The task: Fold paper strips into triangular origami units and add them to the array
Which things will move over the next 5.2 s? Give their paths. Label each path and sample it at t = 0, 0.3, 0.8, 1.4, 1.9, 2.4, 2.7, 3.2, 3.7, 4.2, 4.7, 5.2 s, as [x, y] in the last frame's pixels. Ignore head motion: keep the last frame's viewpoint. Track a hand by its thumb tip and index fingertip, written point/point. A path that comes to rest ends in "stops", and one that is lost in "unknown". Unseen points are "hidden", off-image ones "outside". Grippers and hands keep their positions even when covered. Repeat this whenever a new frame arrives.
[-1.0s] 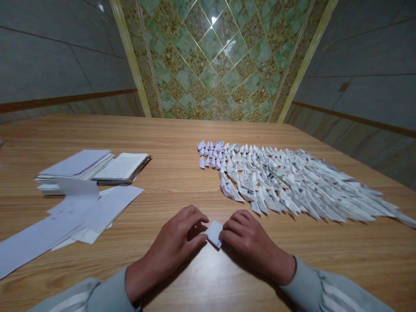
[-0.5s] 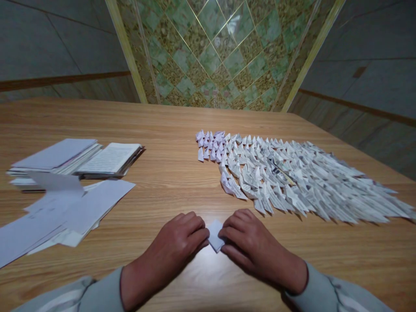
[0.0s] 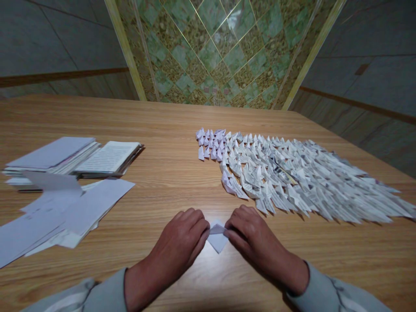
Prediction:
small folded lavender paper boat: [217, 237] [217, 237] [217, 236] [217, 236] [217, 230] [218, 232] [217, 235] [217, 240] [215, 238] [212, 226] [219, 233] [218, 227]
left hand: [208, 230]/[207, 236] [208, 228]/[205, 233] [209, 228]/[204, 232] [209, 228]/[207, 234] [212, 227]/[206, 235] [209, 228]/[203, 230] [211, 231]/[208, 229] [214, 236]/[213, 248] [212, 236]/[212, 245] [212, 228]/[210, 231] [217, 238]/[212, 237] [211, 235]/[213, 222]
right hand: [224, 231]/[227, 235] [223, 229]/[228, 234] [222, 230]/[229, 235] [222, 230]/[225, 234] [223, 229]/[222, 235] [226, 227]/[224, 227] [221, 231]/[222, 237] [224, 228]/[228, 240] [225, 231]/[227, 238] [222, 237]/[225, 229] [218, 240]/[218, 234] [226, 228]/[223, 235]

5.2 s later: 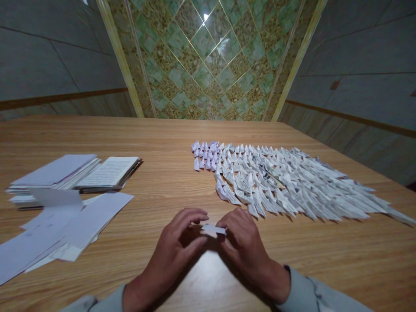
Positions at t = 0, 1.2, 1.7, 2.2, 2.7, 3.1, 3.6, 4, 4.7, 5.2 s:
small folded lavender paper boat: [213, 231] [211, 243] [209, 240] [208, 241] [210, 240] [206, 237] [207, 243] [207, 244] [207, 247] [207, 242]
left hand: [206, 238]/[207, 226] [204, 249]/[201, 254] [201, 242]/[198, 251] [199, 244]/[194, 251] [206, 245]/[207, 247] [206, 241]/[206, 242] [210, 243]/[207, 252] [204, 239]/[205, 250] [208, 246]/[204, 253] [200, 237]/[199, 248]
right hand: [219, 231]/[217, 237] [216, 247]/[220, 252] [219, 238]/[220, 244] [216, 239]/[219, 239] [213, 237]/[213, 239] [208, 239]/[213, 243] [207, 246]/[210, 247] [209, 242]/[213, 248] [208, 247]/[212, 253] [216, 240]/[213, 245]

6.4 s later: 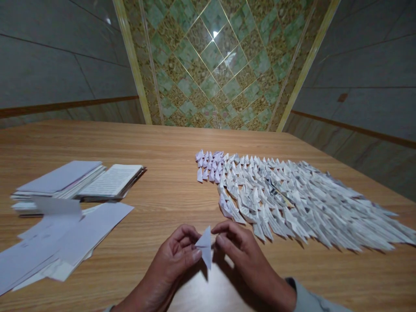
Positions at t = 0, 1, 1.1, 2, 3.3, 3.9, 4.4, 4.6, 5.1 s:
small folded lavender paper boat: [205, 246] [202, 253] [204, 246] [202, 251] [202, 253] stops
left hand: [204, 252]/[198, 244] [204, 256]/[200, 250] [205, 258]/[201, 249] [203, 249]/[202, 231] [207, 257]/[206, 266] [205, 252]/[203, 268] [204, 255]/[203, 260] [202, 253]/[200, 267] [202, 255]/[202, 265]
right hand: [215, 237]/[211, 236] [210, 249]/[203, 242] [211, 253]/[201, 240] [211, 255]/[201, 259] [207, 247]/[210, 262] [206, 248]/[209, 261] [207, 248]/[209, 260] [207, 249]/[209, 261] [207, 252]/[206, 259]

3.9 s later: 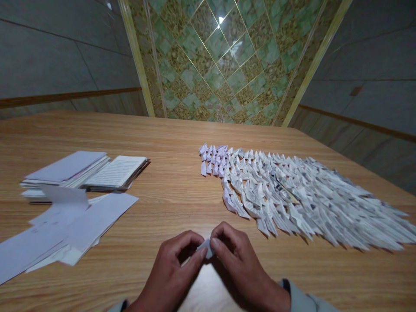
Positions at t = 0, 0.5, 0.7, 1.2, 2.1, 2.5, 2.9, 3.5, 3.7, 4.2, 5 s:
small folded lavender paper boat: [207, 248] [208, 250] [208, 250] [208, 248] [208, 250] [207, 254] [206, 247] [206, 244] [206, 248] [206, 256] [205, 259]
left hand: [210, 245]/[208, 259] [209, 248]/[208, 252] [207, 246]/[205, 259] [207, 248]/[207, 256] [207, 248]/[206, 260] [207, 247]/[207, 259] [205, 242]/[205, 254] [205, 241]/[205, 251] [206, 245]/[207, 258] [207, 248]/[209, 261] [205, 247]/[205, 265]
right hand: [211, 241]/[214, 253] [212, 241]/[214, 252] [212, 242]/[214, 253] [212, 245]/[211, 252] [214, 250]/[214, 256] [213, 249]/[213, 256] [211, 246]/[210, 250] [213, 240]/[212, 247] [210, 245]/[210, 251] [206, 247]/[209, 253] [206, 251]/[198, 250]

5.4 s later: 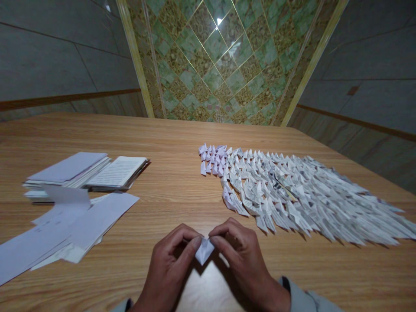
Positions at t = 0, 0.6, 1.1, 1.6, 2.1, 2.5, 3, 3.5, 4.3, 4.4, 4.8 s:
small folded lavender paper boat: [204, 250] [202, 232] [205, 236] [204, 233] [200, 227] [195, 224] [210, 185] [218, 181] [216, 178] [216, 178] hidden
left hand: [201, 238]/[200, 255] [189, 220]/[189, 228] [196, 226]/[194, 234] [201, 235]/[193, 225] [191, 216]/[189, 215] [188, 215]/[187, 210] [188, 218]/[188, 211] [190, 221]/[191, 214] [190, 222]/[192, 217] stops
right hand: [213, 236]/[209, 244] [223, 238]/[210, 240] [215, 239]/[217, 249] [213, 237]/[215, 238] [215, 235]/[210, 231] [210, 233]/[206, 238] [214, 193]/[212, 199] [214, 192]/[216, 194] [212, 188]/[211, 190] [213, 189]/[211, 193] [217, 186]/[214, 188]

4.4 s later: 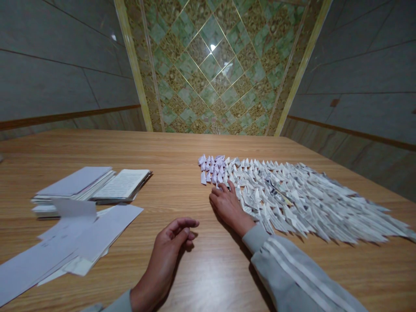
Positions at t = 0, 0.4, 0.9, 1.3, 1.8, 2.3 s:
small folded lavender paper boat: [216, 186] hidden hidden hidden [219, 194] [219, 194]
right hand: [213, 198]/[212, 201] [218, 194]/[215, 196] [216, 197]/[213, 200] [212, 193]/[211, 194] [217, 191]/[219, 185] [217, 190]/[215, 191]

